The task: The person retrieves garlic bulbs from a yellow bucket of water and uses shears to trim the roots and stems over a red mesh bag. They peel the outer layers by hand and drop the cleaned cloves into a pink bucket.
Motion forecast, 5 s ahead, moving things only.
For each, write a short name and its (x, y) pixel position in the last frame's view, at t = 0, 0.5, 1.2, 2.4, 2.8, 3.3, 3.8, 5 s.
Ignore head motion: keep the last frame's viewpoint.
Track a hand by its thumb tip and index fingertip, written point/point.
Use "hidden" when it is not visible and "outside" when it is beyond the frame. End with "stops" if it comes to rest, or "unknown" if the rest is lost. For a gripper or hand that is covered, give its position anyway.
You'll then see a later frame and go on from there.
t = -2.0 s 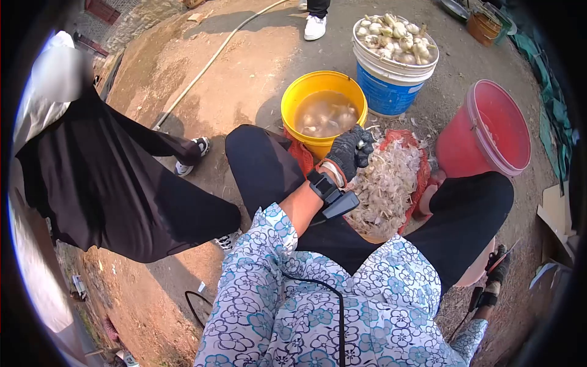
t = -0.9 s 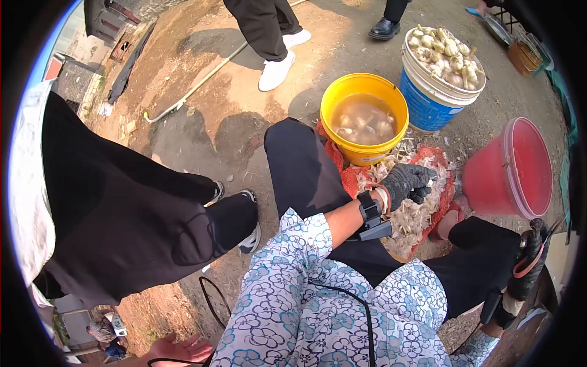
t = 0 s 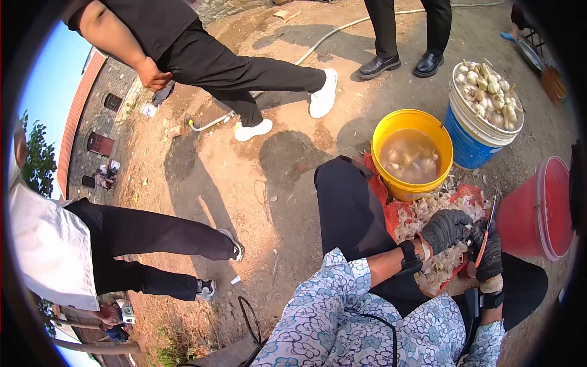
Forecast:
pink-handled shears: (487, 231) (489, 239) (471, 240) (555, 237) (556, 227) (529, 212) (528, 216) (473, 209)
small garlic clove: (469, 226) (472, 235) (466, 234) (550, 220) hidden hidden hidden hidden
left hand: (464, 229)/(467, 220) (464, 237)/(468, 234) (462, 232)/(464, 229) (454, 254)/(455, 245) (433, 156)/(435, 150) (435, 168)/(435, 163) (410, 171)/(409, 164) (454, 211)/(460, 185)
right hand: (475, 230)/(477, 229) (483, 234)/(479, 233) (469, 241)/(473, 229) (551, 222)/(554, 218) (549, 219)/(554, 211) (523, 209)/(523, 201) (521, 214)/(522, 206) (473, 219)/(474, 207)

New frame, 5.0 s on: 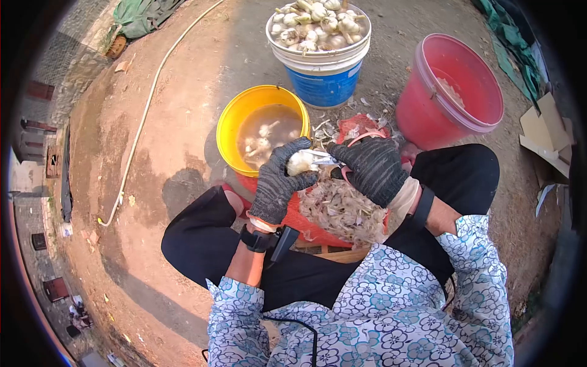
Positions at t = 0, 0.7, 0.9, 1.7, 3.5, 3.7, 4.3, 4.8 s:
pink-handled shears: (338, 158) (366, 157) (362, 155) (350, 159) (355, 164) (356, 167) (359, 178) (356, 180)
garlic bulb with stem: (301, 162) (322, 165) (318, 167) (335, 177) (317, 157) (317, 158) (318, 168) (314, 170)
left hand: (314, 176)/(305, 144) (330, 177)/(317, 142) (321, 171)/(319, 154) (323, 155)/(339, 155) (306, 151)/(322, 145) (306, 144)/(320, 142) (304, 142)/(316, 150) (305, 146)/(311, 149)
right hand: (345, 168)/(338, 154) (354, 152)/(344, 159) (354, 162)/(354, 147) (355, 155)/(343, 139) (358, 164)/(356, 161) (370, 182)/(367, 175) (364, 180)/(358, 170) (360, 185)/(353, 177)

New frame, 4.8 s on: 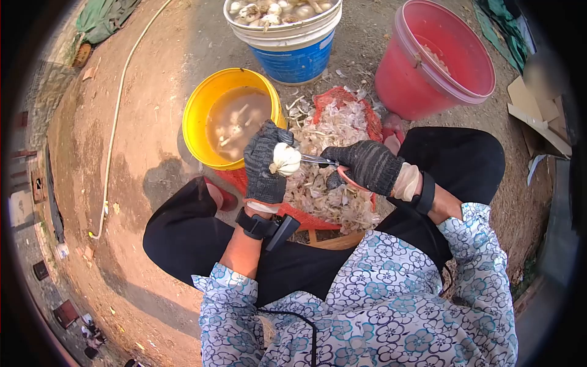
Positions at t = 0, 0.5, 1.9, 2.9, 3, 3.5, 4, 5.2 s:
pink-handled shears: (336, 166) (329, 158) (350, 137) (338, 145) (349, 147) (328, 154) (474, 55) (322, 167)
garlic bulb with stem: (286, 160) (308, 165) (319, 178) (310, 179) (302, 176) (312, 189) (315, 169) (298, 172)
left hand: (273, 134)/(281, 136) (294, 151)/(298, 142) (327, 156)/(326, 136) (310, 147)/(317, 144) (300, 147)/(310, 145) (318, 165)/(328, 160) (310, 142)/(320, 133) (286, 147)/(294, 143)
right hand: (341, 171)/(332, 162) (319, 167)/(324, 156) (339, 138)/(328, 136) (328, 146)/(327, 145) (339, 142)/(333, 145) (337, 159)/(330, 148) (470, 66)/(471, 47) (322, 167)/(315, 156)

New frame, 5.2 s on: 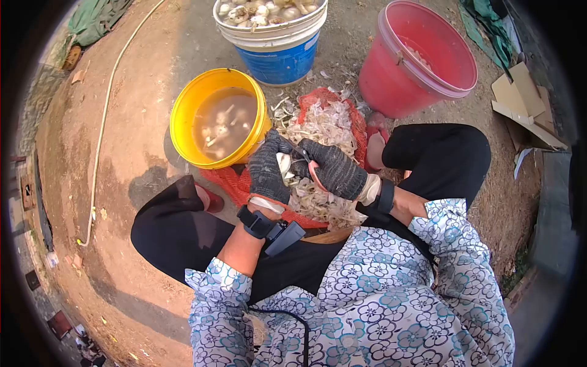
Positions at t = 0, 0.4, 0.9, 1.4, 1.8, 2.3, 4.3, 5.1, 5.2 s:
pink-handled shears: (307, 161) (321, 152) (339, 128) (462, 42) (355, 130) (301, 163) (331, 145) (308, 153) (306, 158)
garlic bulb with stem: (283, 165) (287, 165) (309, 151) (299, 157) (289, 148) (286, 163) (276, 160) (295, 157) (294, 161)
peeled garlic clove: hidden (309, 171) (325, 150) (444, 56) hidden hidden hidden hidden hidden
left hand: (272, 141)/(280, 137) (274, 134)/(282, 135) (324, 156)/(317, 142) (292, 138)/(303, 131) (299, 156)/(291, 129) (275, 145)/(285, 139) (275, 146)/(285, 139) (284, 140)/(294, 131) (283, 143)/(294, 136)
right hand: (307, 161)/(300, 151) (314, 148)/(299, 151) (318, 137)/(318, 134) (446, 45)/(447, 37) (360, 124)/(346, 112) (307, 169)/(299, 149) (326, 150)/(317, 144) (312, 157)/(309, 141) (311, 161)/(306, 146)

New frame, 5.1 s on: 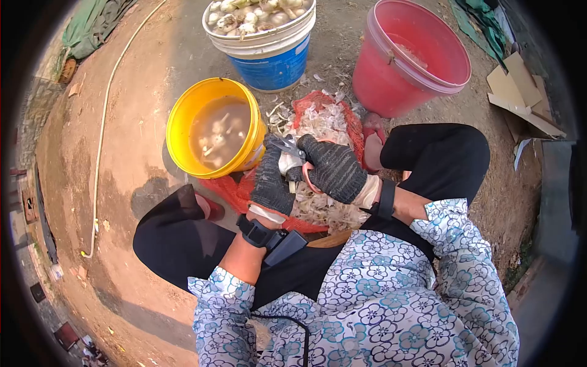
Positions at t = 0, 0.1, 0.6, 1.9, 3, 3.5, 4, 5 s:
pink-handled shears: (302, 160) (300, 165) (313, 162) (362, 113) (317, 161) (307, 165) (325, 152) (337, 151)
garlic bulb with stem: (289, 164) (288, 169) (297, 168) (290, 161) (295, 183) (285, 170) (290, 175) (303, 181)
left hand: (277, 148)/(287, 138) (276, 151)/(287, 144) (289, 158)/(296, 150) (276, 140)/(286, 137) (291, 157)/(304, 160) (268, 149)/(278, 147) (275, 155)/(294, 153) (293, 166)/(311, 159)
right hand: (306, 163)/(302, 147) (305, 168)/(300, 153) (308, 170)/(301, 159) (358, 113)/(351, 102) (307, 164)/(296, 161) (309, 170)/(309, 161) (324, 170)/(311, 156) (329, 168)/(316, 161)

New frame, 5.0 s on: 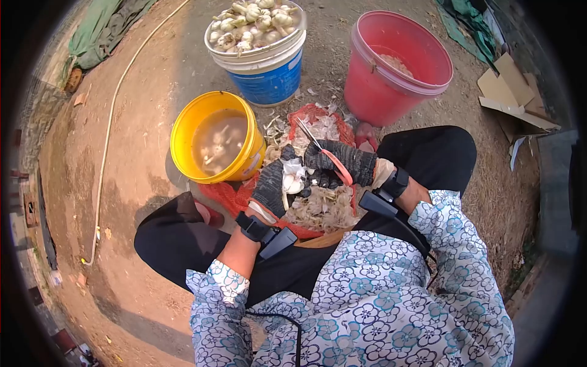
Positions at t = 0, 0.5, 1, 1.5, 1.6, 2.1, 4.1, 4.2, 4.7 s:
pink-handled shears: (323, 150) (414, 45) (298, 160) (304, 177) (302, 173) (321, 141) (311, 157) (312, 158) (305, 166)
garlic bulb with stem: (293, 178) (294, 167) (288, 166) (292, 183) (289, 186) (291, 169) (290, 170) (291, 173) (287, 170)
left hand: (283, 165)/(299, 157) (279, 149)/(287, 149) (273, 147)/(284, 145) (288, 175)/(287, 160) (284, 165)/(288, 159) (289, 163)/(294, 148) (281, 162)/(291, 154) (279, 156)/(293, 154) (280, 158)/(285, 153)
right hand: (316, 166)/(304, 160) (409, 63)/(407, 48) (299, 160)/(298, 145) (302, 172)/(296, 159) (302, 169)/(295, 153) (318, 164)/(302, 151) (304, 161)/(289, 159) (303, 175)/(289, 165) (298, 169)/(293, 166)

